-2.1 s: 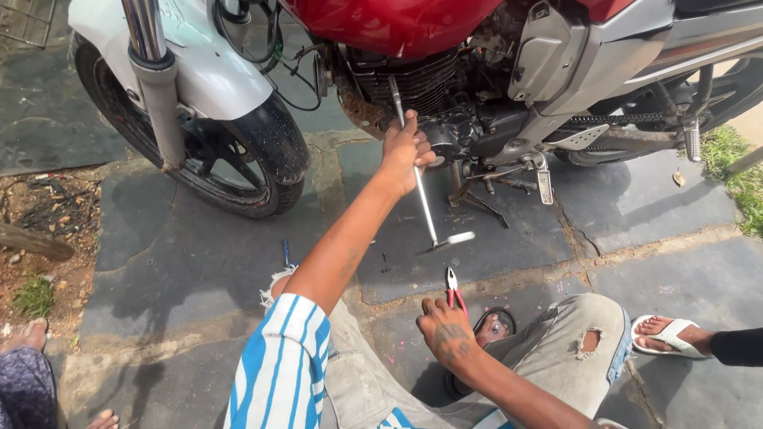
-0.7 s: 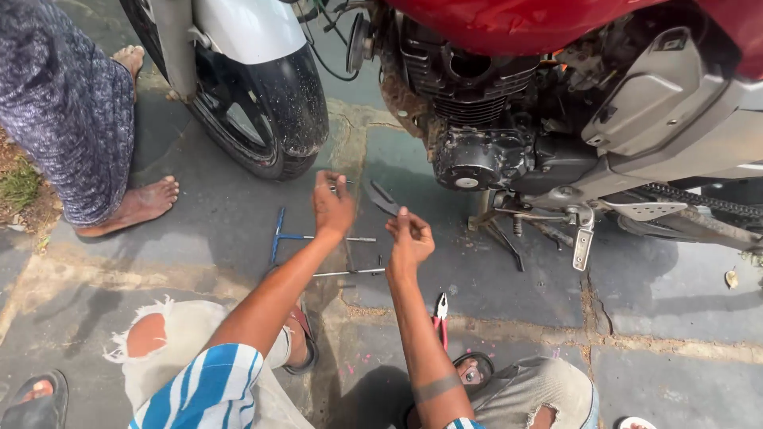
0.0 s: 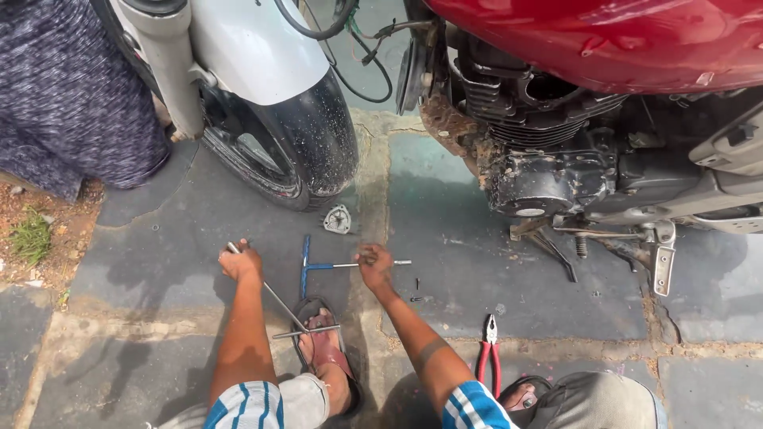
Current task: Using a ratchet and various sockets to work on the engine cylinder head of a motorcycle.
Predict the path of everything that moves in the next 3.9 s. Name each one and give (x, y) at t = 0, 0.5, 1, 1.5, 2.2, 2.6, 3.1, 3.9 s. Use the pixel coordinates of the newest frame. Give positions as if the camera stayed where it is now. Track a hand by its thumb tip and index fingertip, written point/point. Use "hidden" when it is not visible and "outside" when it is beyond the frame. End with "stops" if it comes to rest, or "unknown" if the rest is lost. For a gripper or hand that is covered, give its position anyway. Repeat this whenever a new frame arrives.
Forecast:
silver T-handle socket wrench: (277, 298) (282, 291) (306, 288) (365, 294) (347, 292) (353, 286) (370, 309) (367, 298)
left hand: (246, 241)/(241, 247) (290, 276)/(285, 278) (303, 277)/(298, 278) (370, 293)/(364, 291) (365, 298)/(350, 301) (376, 293)/(359, 290) (376, 290)/(352, 276) (375, 351)/(376, 313)
right hand: (356, 257)/(360, 249) (361, 315)/(358, 310) (381, 334)/(382, 329) (394, 323)/(391, 327) (397, 319)/(394, 325) (390, 314)/(392, 324) (380, 295)/(383, 286) (479, 123)/(555, 85)

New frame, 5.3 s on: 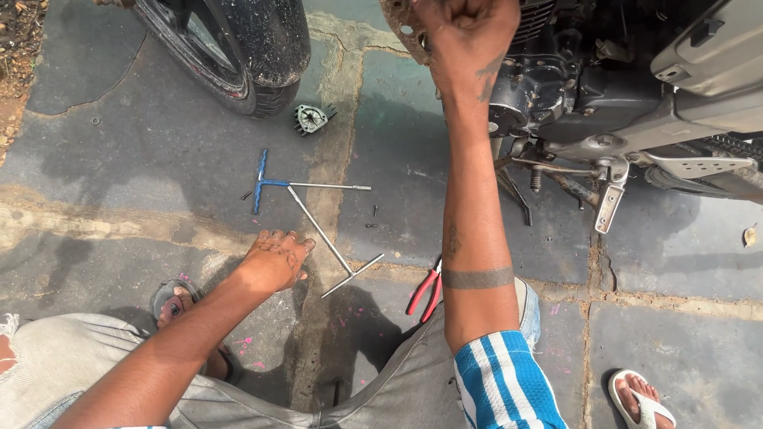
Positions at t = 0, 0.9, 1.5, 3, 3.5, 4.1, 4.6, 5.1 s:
ratchet with black-red grip and socket extension: hidden hidden hidden hidden hidden outside outside (475, 54)
left hand: (302, 275)/(309, 245) (316, 264)/(329, 236) (306, 312)/(305, 291) outside outside unknown
right hand: outside/(441, 15) (415, 20)/outside (329, 247)/(327, 245) outside outside/(292, 11) outside (397, 7)/outside (430, 67)/(437, 64)

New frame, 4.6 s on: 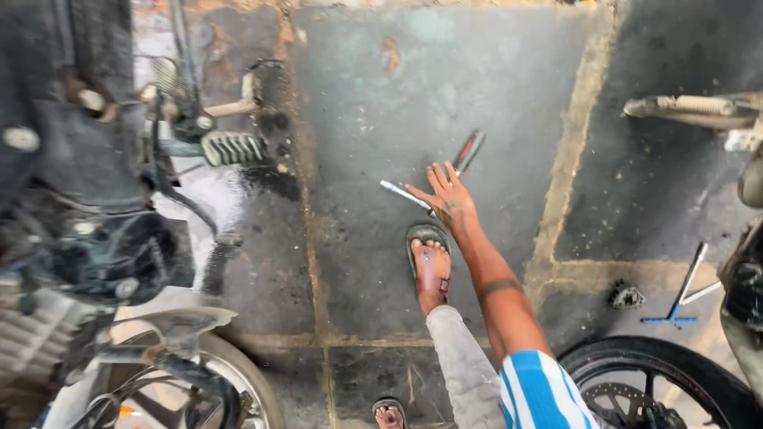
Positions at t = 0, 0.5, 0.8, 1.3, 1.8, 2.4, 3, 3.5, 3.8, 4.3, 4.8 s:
ratchet with black-red grip and socket extension: (454, 174) (531, 279) outside outside outside outside outside outside outside (748, 327) outside
right hand: (433, 204)/(408, 182) (506, 252)/(513, 235) outside/(530, 423) outside outside outside outside outside outside (732, 356)/(706, 329) (740, 375)/(756, 377)

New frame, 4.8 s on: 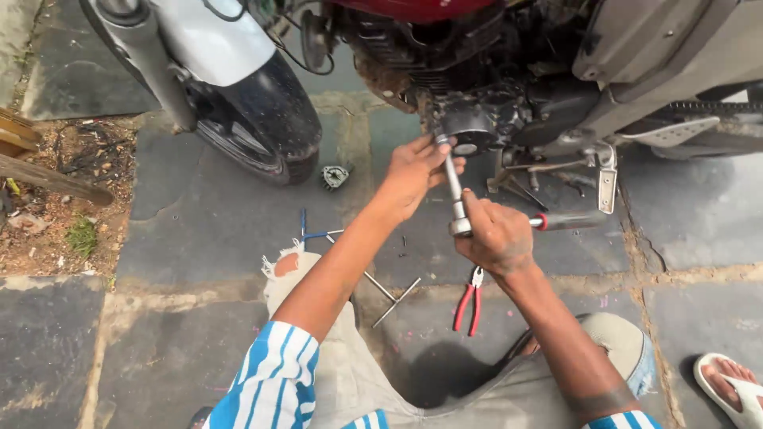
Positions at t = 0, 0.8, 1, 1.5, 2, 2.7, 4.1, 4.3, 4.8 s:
ratchet with black-red grip and socket extension: (519, 223) (531, 114) (541, 101) (552, 105) (564, 101) (560, 112) (556, 99) (553, 124) (517, 139)
left hand: (443, 146)/(446, 135) (432, 76)/(442, 48) (439, 79)/(459, 66) (445, 73)/(455, 66) (455, 67)/(460, 62) (465, 69)/(463, 79) (450, 77)/(448, 103) (464, 71)/(468, 91) (450, 73)/(459, 87)
right hand: (458, 215)/(464, 189) (456, 134)/(453, 112) (455, 128)/(455, 103) (595, 84)/(648, 89) (607, 87)/(623, 81) (599, 109)/(626, 112) (646, 89)/(677, 92) (586, 108)/(618, 125) (542, 126)/(563, 147)

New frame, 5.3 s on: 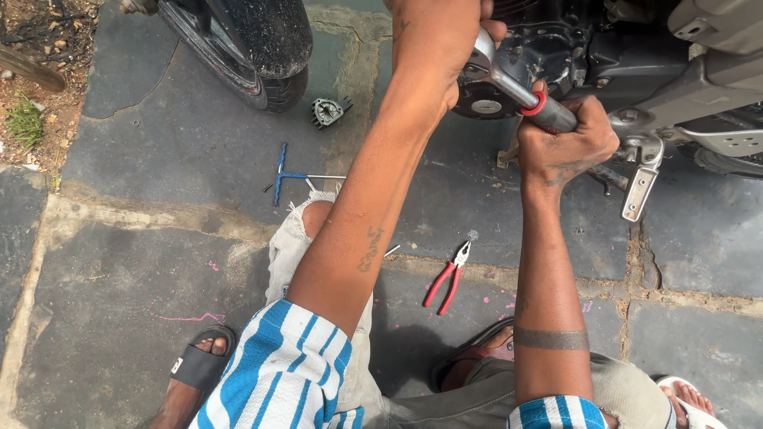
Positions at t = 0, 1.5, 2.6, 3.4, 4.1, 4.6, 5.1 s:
ratchet with black-red grip and socket extension: (521, 95) (553, 67) (480, 44) (477, 16) (406, 118) (373, 154) (378, 164)
left hand: outside outside (491, 59)/(474, 20) (520, 57)/(519, 47) (460, 26)/(459, 66) (367, 34)/(374, 55) (399, 40)/(401, 62)
right hand: (540, 79)/(559, 127) (595, 96)/(594, 82) (452, 127)/(471, 133) (470, 118)/(460, 126) (461, 63)/(464, 21) (362, 168)/(389, 135) (393, 188)/(385, 144)

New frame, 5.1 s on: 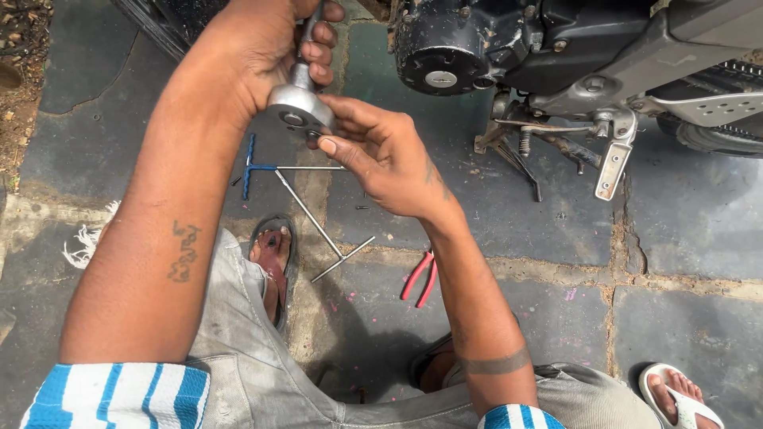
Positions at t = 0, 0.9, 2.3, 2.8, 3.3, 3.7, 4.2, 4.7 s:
ratchet with black-red grip and socket extension: (310, 124) (346, 156) outside outside (285, 10) (320, 42) (329, 54) (376, 70)
left hand: outside/(328, 15) (347, 11)/(351, 35) (300, 17)/outside unknown
right hand: (322, 147)/(312, 100) (340, 166)/(325, 144) outside outside outside outside outside/(378, 8) outside/(396, 16)

